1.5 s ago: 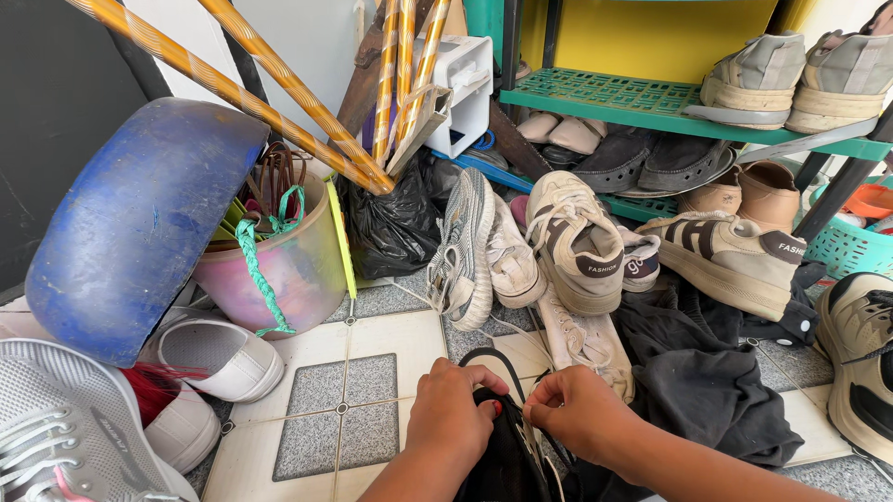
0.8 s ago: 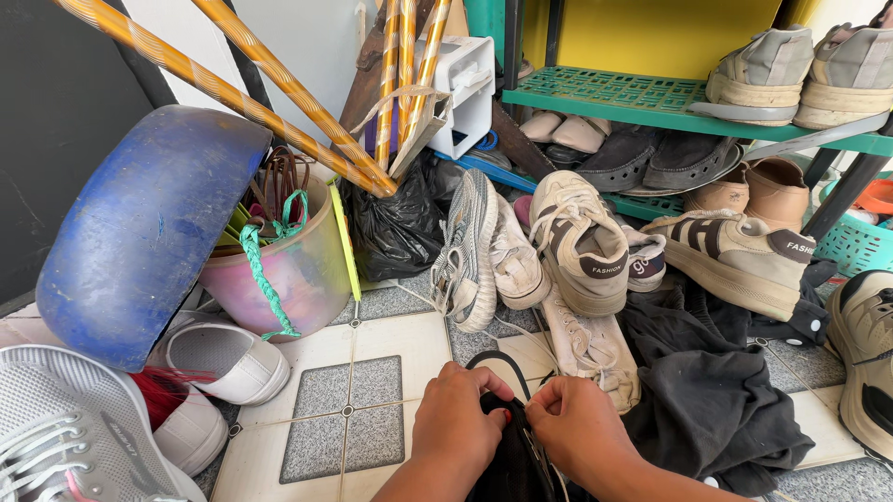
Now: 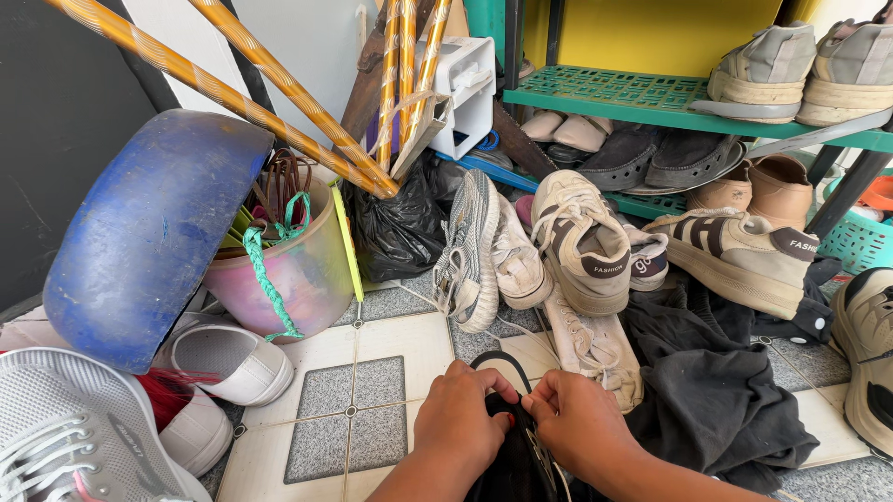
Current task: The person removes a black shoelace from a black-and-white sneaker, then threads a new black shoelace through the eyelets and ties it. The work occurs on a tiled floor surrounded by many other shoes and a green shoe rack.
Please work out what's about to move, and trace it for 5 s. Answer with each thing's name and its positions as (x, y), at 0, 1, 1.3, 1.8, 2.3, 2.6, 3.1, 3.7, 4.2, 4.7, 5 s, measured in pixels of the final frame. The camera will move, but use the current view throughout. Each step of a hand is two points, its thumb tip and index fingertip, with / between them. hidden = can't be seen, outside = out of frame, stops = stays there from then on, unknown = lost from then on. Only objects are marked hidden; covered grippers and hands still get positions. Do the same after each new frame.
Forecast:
black shoelace: (530, 404) (546, 422) (549, 428) (548, 429) (509, 396) (504, 400) (489, 387) (491, 395) (550, 421) stops
left hand: (506, 425)/(507, 404) (495, 376)/(494, 376) (495, 407)/(485, 388) (495, 406)/(495, 404) (498, 407)/(494, 401) (495, 409)/(488, 399) (477, 390)/(475, 386) (499, 400)/(483, 390) (497, 432)/(459, 406) (500, 427)/(465, 408) (502, 427)/(472, 417)
right hand: (526, 406)/(542, 414) (514, 389)/(513, 385) (527, 391)/(527, 384) (525, 399)/(529, 392) (516, 400)/(516, 389) (516, 406)/(506, 384) (504, 409)/(497, 384) (506, 396)/(503, 389) (503, 392)/(500, 390) (503, 393)/(501, 390) (504, 400)/(502, 394)

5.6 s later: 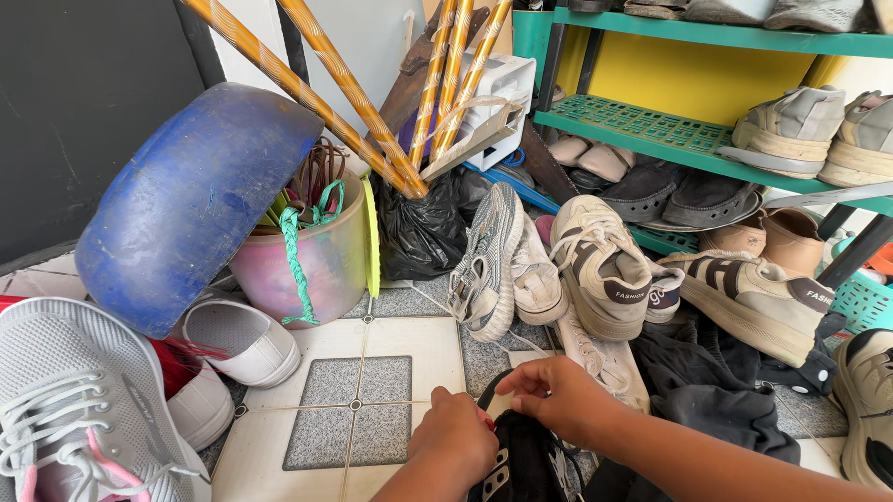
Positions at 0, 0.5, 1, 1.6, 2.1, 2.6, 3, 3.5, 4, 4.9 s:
black-and-white sneaker: (525, 466) (521, 471) (520, 465) (486, 460) (520, 429) (459, 450) (493, 456) (462, 420) (504, 444) (531, 448)
black shoelace: (569, 452) (495, 426) (413, 397) (464, 375) (502, 380) (565, 328) (606, 317) (484, 401) (396, 391) (297, 304)
left hand: (485, 429)/(478, 426) (487, 439)/(475, 431) (328, 400)/(308, 382) (402, 306)/(426, 299) (303, 313)/(330, 308) (258, 333)/(284, 330) (343, 266)/(362, 260) (470, 398)/(484, 395) (393, 384)/(408, 395) outside
right hand: (511, 410)/(502, 402) (508, 430)/(507, 419) (530, 417)/(528, 399) (572, 429)/(578, 452) (686, 388)/(713, 411) outside outside (503, 452)/(499, 404) (489, 452)/(458, 395) (506, 423)/(503, 374)

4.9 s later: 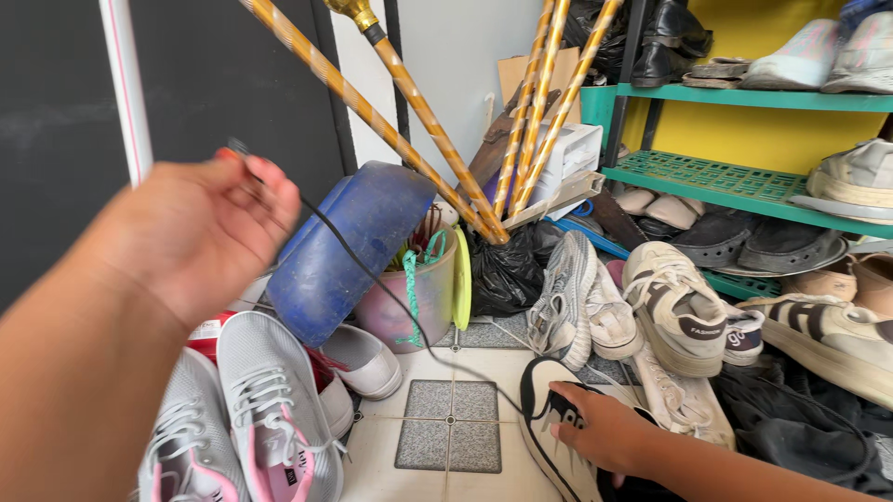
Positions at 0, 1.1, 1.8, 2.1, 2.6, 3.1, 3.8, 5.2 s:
black-and-white sneaker: (583, 439) (569, 425) (614, 458) stops
black shoelace: (405, 314) (498, 471) (458, 473) (621, 488) (642, 414) (640, 417) (638, 427) (667, 307)
left hand: (224, 160)/(225, 161) (516, 403)/(498, 411) (451, 368)/(460, 355) (531, 344)/(537, 355) (598, 347)/(608, 359) (609, 346)/(623, 357) (616, 371)/(626, 380) (690, 240)/(720, 265)
right hand: (561, 429)/(556, 388) (544, 420)/(559, 416) (649, 390)/(642, 382) (753, 418)/(750, 410) (680, 341)/(671, 323) (646, 380)/(641, 378) (647, 368)/(623, 364) (743, 147)/(705, 167)

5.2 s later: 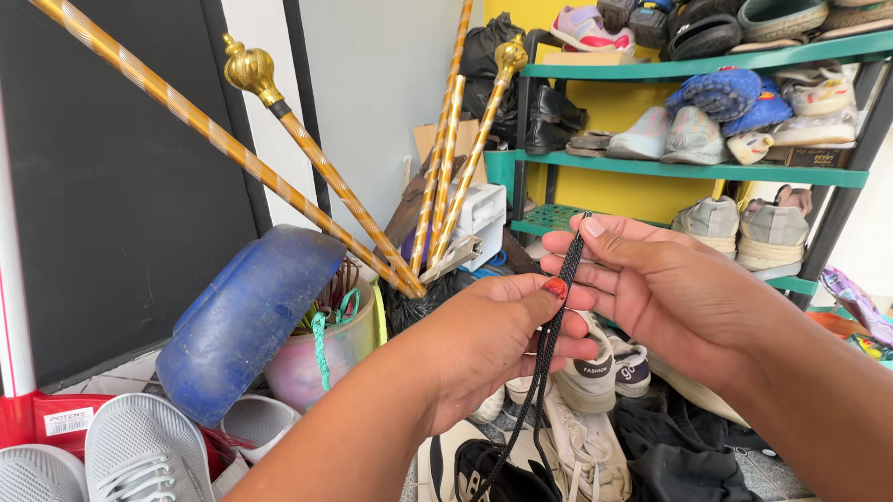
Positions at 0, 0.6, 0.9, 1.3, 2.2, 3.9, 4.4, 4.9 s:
black-and-white sneaker: (495, 477) (495, 477) hidden hidden hidden (455, 463) (474, 461) hidden
black shoelace: (547, 349) (609, 223) (574, 192) (547, 174) (548, 190) hidden hidden (525, 188)
left hand: (559, 293)/(585, 311) (626, 172)/(654, 191) (562, 235)/(573, 242) (514, 268)/(523, 275) (514, 291)/(526, 309) (430, 474)/(420, 471) (469, 460)/(456, 443) (547, 186)/(557, 188)
right hand: (590, 219)/(569, 232) outside outside outside outside unknown

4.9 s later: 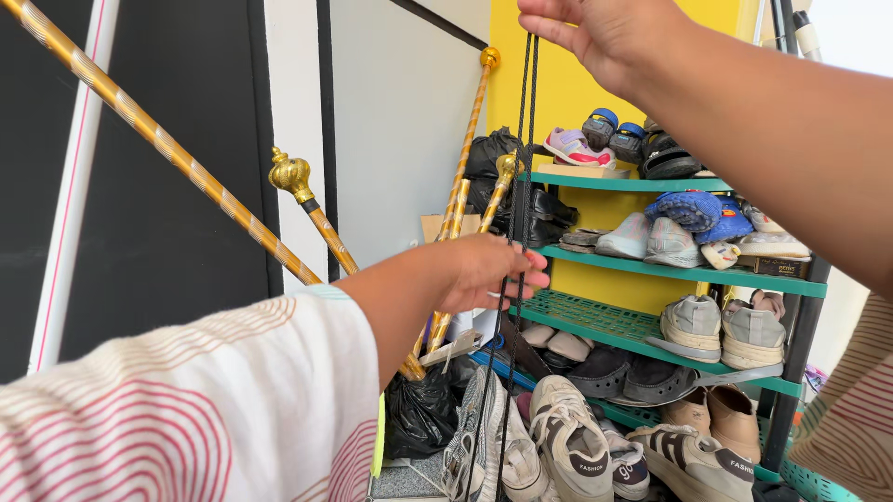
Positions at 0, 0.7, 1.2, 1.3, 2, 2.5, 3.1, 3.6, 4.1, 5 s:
black shoelace: (513, 265) (521, 234) (520, 227) (521, 228) (546, 274) (508, 333) (500, 402) (443, 467) (473, 499) outside
left hand: (532, 264)/(542, 266) (544, 23)/(548, 21) (552, 6)/(549, 8) (552, 6)/(549, 8) (558, 136)/(566, 136) (524, 326)/(537, 325) (473, 293)/(474, 295) (278, 279)/(280, 256) outside outside
right hand: outside outside outside outside (558, 28)/(571, 18) unknown

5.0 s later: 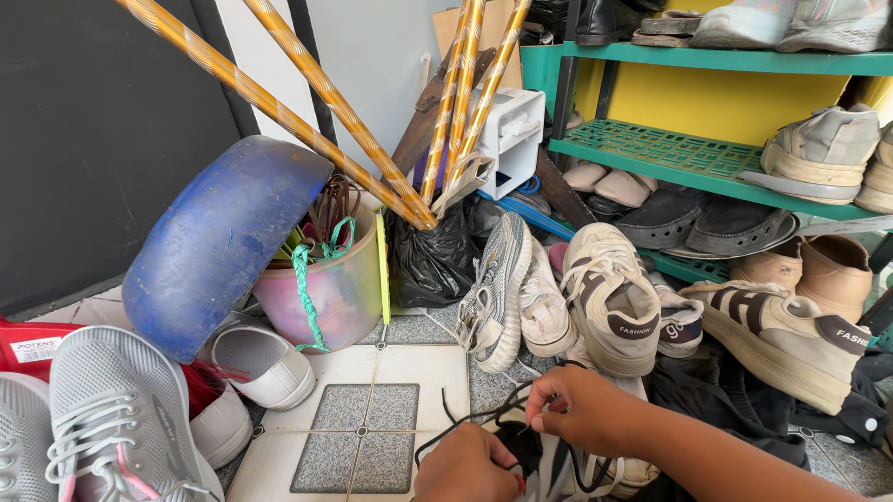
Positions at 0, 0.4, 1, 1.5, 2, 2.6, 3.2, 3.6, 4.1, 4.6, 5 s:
black-and-white sneaker: (527, 457) (509, 455) (509, 454) (505, 455) (499, 452) (497, 454) (479, 450) (488, 457) (478, 455) (493, 444) (501, 456)
black shoelace: (502, 410) (499, 397) (496, 396) (493, 400) (521, 410) (531, 438) (531, 418) (394, 460) (487, 364) (583, 410) (566, 478)
left hand: (510, 487)/(496, 468) (504, 470)/(507, 449) (504, 468)/(508, 457) (494, 464)/(505, 452) (484, 431)/(496, 423) (523, 457)/(498, 449) (488, 439)/(480, 447) (371, 329)/(361, 294) (426, 391)/(459, 391) (497, 455)/(423, 422) (486, 463)/(441, 388)
right hand: (537, 428)/(538, 424) (535, 432)/(539, 434) (532, 443)/(534, 443) (526, 465)/(519, 449) (549, 318)/(553, 332) (590, 345)/(567, 350) (616, 391)/(626, 407) (510, 421)/(514, 390) (578, 302)/(552, 307) (698, 165)/(677, 142) (491, 451)/(488, 454)

